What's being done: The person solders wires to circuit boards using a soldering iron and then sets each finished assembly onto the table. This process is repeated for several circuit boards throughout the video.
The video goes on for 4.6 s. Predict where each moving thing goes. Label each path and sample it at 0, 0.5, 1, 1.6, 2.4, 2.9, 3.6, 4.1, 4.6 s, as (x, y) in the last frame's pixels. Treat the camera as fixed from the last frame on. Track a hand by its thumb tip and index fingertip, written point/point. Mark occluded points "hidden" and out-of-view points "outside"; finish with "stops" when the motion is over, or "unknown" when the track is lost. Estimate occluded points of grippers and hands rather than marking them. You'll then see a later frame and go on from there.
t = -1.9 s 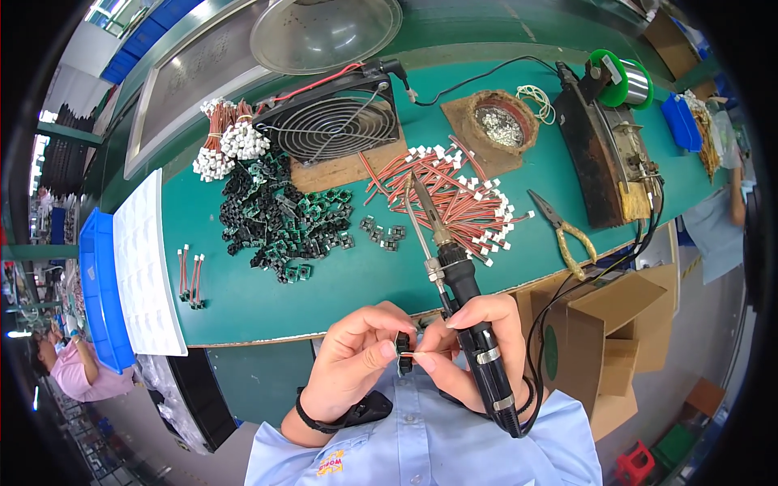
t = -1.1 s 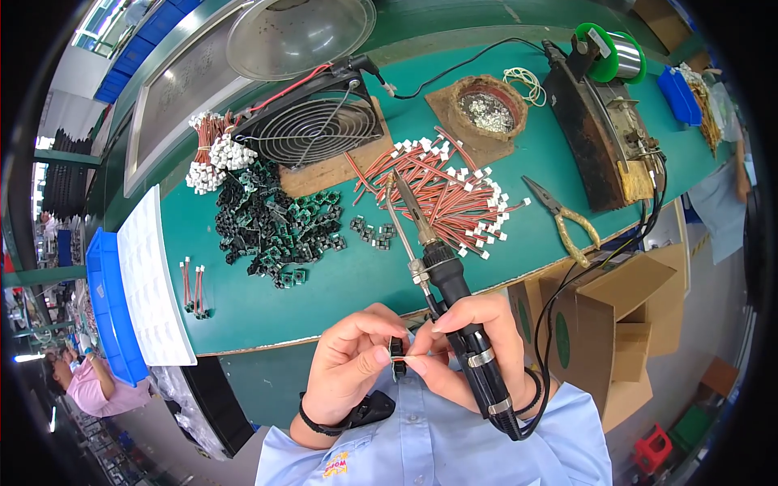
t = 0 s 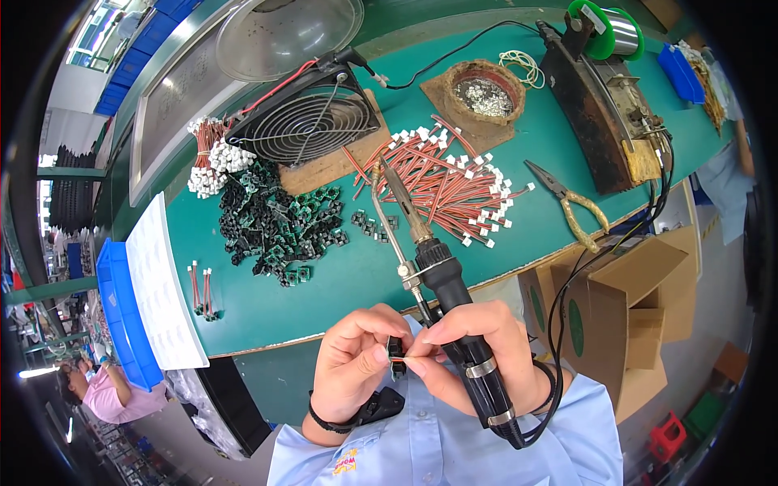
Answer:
black soldering iron with solder feed tube: (451, 294) (450, 293) (449, 294) (450, 294) (452, 295) (462, 276) (526, 232) (489, 299) (466, 334)
small green circuit board: (396, 356) (396, 356) (394, 355) (395, 356) (399, 360) (409, 344) (389, 308) (371, 283) (366, 281)
red-black wire with white connector: (401, 358) (401, 358) (401, 359) (402, 359) (408, 360) (422, 336) (427, 273) (390, 249) (389, 241)
left hand: (380, 352)/(397, 334) (380, 352)/(395, 332) (380, 352)/(390, 330) (382, 351)/(394, 331) (387, 356)/(399, 337) (396, 348)/(396, 329) (372, 300)/(372, 299) (360, 280)/(356, 280) (359, 279)/(353, 279)
right hand: (412, 361)/(438, 325) (412, 363)/(436, 331) (410, 365)/(433, 337) (409, 366)/(433, 338) (416, 364)/(437, 330) (418, 348)/(443, 301) (485, 284)/(510, 226) (484, 354)/(499, 296) (463, 371)/(466, 341)

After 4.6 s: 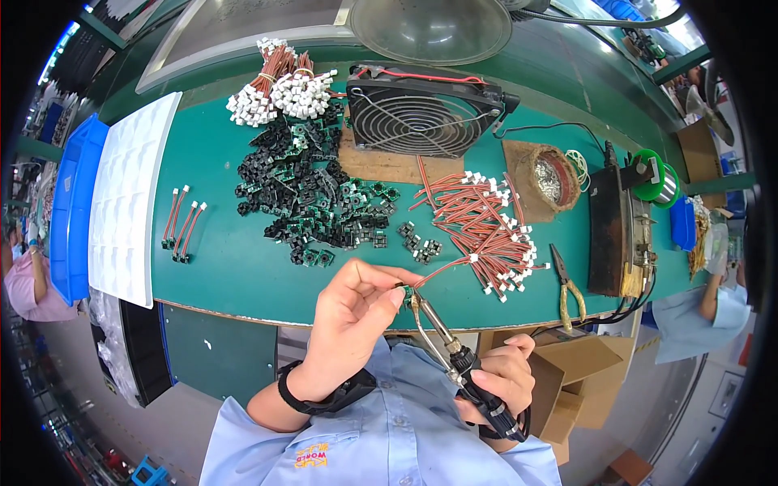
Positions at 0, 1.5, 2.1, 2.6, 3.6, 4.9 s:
black soldering iron with solder feed tube: (466, 367) (463, 370) (549, 346) (495, 249) (521, 272) (481, 312)
small green circuit board: (406, 294) (405, 296) (398, 311) (361, 315) (374, 318) (412, 334)
red-black wire with white connector: (445, 267) (443, 266) (446, 286) (408, 289) (415, 293) (433, 329)
red-black wire with white connector: hidden hidden hidden hidden (467, 295) (427, 359)
left hand: (400, 290)/(392, 288) (400, 294)/(393, 291) (379, 301)/(376, 300) (351, 311)/(349, 309) (359, 314)/(364, 298) (395, 327)/(421, 314)
right hand: (449, 398)/(469, 373) (445, 398)/(463, 382) (517, 363)/(549, 344) (484, 280)/(481, 259) (476, 279)/(510, 277) (425, 360)/(470, 323)

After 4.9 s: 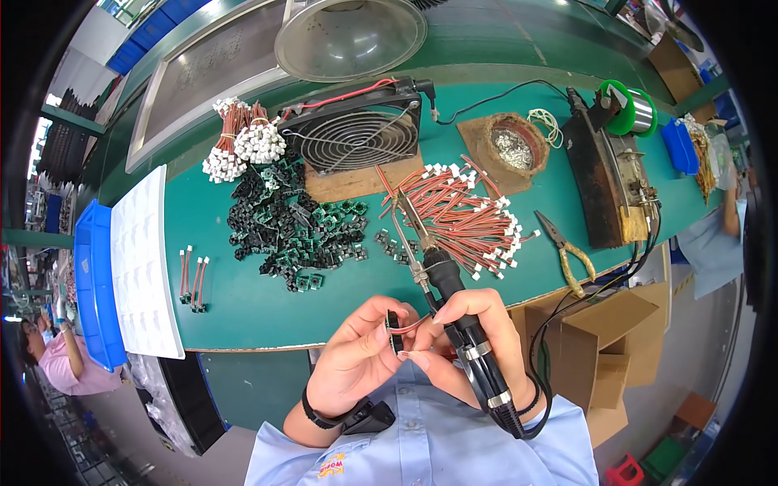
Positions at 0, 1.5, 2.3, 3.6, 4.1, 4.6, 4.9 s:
red-black wire with white connector: (415, 324) (409, 333) (409, 332) (410, 334) (407, 335) (406, 340) (406, 343)
left hand: (377, 329)/(401, 312) (380, 329)/(402, 319) (382, 328)/(403, 317) (387, 329)/(403, 319) (383, 337)/(384, 318) (383, 338)/(390, 321) (382, 342)/(394, 324)

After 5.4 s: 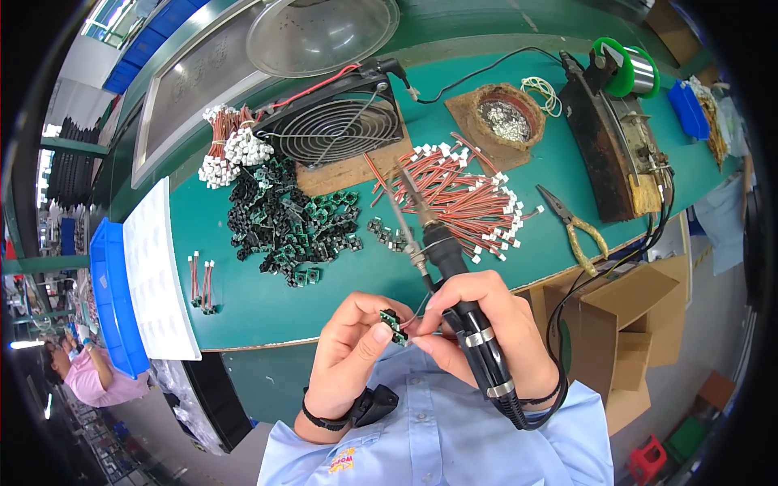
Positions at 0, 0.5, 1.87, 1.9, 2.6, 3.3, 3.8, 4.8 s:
black soldering iron with solder feed tube: (459, 287) (524, 250) (473, 348) (473, 348) (471, 349) (476, 356) (568, 249) (478, 354)
small green circuit board: (394, 327) (382, 311) (379, 282) (378, 282) (379, 283) (372, 285) (370, 302) (379, 290)
red-black wire with white connector: (413, 317) (413, 283) (371, 253) (370, 253) (366, 252) (361, 256) (388, 274) (369, 258)
red-black wire with white connector: (417, 337) (436, 315) (417, 247) (417, 247) (414, 246) (410, 245) (439, 283) (421, 251)
left hand: (383, 329)/(395, 313) (370, 305)/(385, 300) (377, 289)/(368, 286) (377, 289)/(369, 286) (376, 293)/(369, 286) (374, 293)/(361, 289) (357, 302)/(363, 306) (373, 301)/(368, 293)
right hand: (425, 337)/(437, 299) (470, 309)/(506, 265) (468, 378)/(470, 360) (468, 377)/(469, 360) (464, 379)/(467, 362) (468, 387)/(475, 368) (545, 260)/(579, 226) (468, 388)/(478, 366)

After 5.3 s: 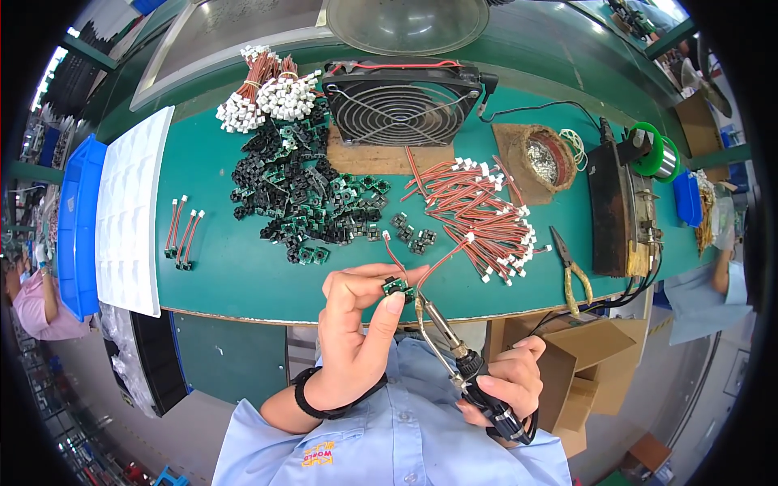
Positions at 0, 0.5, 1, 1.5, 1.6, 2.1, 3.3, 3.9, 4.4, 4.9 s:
black soldering iron with solder feed tube: (472, 368) (470, 373) (555, 343) (546, 324) (541, 311) (469, 241) (501, 290) (532, 279) (526, 287) (480, 311)
small green circuit board: (397, 289) (394, 289) (386, 297) (313, 309) (222, 295) (185, 271) stops
red-black wire with white connector: (393, 254) (390, 253) (411, 272) (352, 269) (246, 258) (188, 240) stops
red-black wire with white connector: (444, 259) (442, 258) (453, 292) (393, 298) (271, 264) (204, 247) stops
red-black wire with white connector: hidden hidden hidden hidden hidden hidden (459, 308) (493, 306) (489, 317) (439, 343)
small green circuit board: hidden hidden hidden hidden hidden (422, 242) (422, 242) (431, 289) (431, 314) (430, 341)
left hand: (396, 298)/(387, 291) (389, 298)/(381, 290) (375, 297)/(377, 296) (293, 315)/(299, 299) (217, 305)/(224, 285) (172, 283)/(164, 277) (444, 308)/(440, 303) (422, 295)/(433, 272) (416, 310)/(435, 289) (416, 341)/(421, 336)
right hand: (452, 398)/(475, 380) (450, 404)/(473, 385) (514, 383)/(560, 359) (519, 335)/(554, 313) (508, 320)/(537, 297) (461, 252)/(465, 231) (457, 319)/(484, 309) (484, 308)/(523, 285) (473, 320)/(514, 290) (440, 349)/(461, 333)

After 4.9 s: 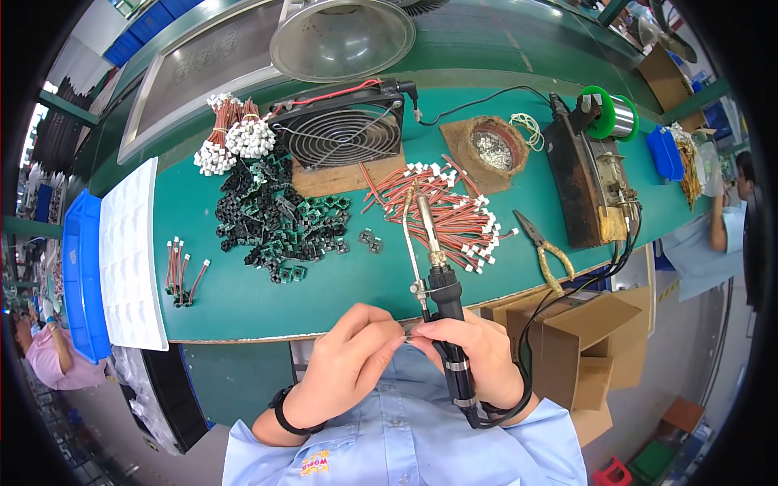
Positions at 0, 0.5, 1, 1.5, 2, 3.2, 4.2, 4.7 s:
black soldering iron with solder feed tube: (447, 301) (450, 290) (465, 285) (484, 300) (467, 303) stops
red-black wire with white connector: (412, 337) (413, 328) (422, 323) (454, 349) (430, 356) (433, 351) stops
small green circuit board: (405, 337) (403, 335) (380, 324) (415, 343) (404, 353) (406, 351) stops
left hand: (393, 338)/(396, 333) (397, 335)/(401, 330) (374, 325)/(374, 305) (402, 343)/(413, 322) (385, 348)/(407, 328) (386, 351)/(409, 329) (392, 350)/(411, 329) (394, 351)/(410, 331)
right hand: (418, 343)/(428, 323) (412, 329)/(436, 307) (425, 324)/(458, 304) (433, 349)/(473, 323) (414, 357)/(452, 337) (417, 352)/(455, 330) stops

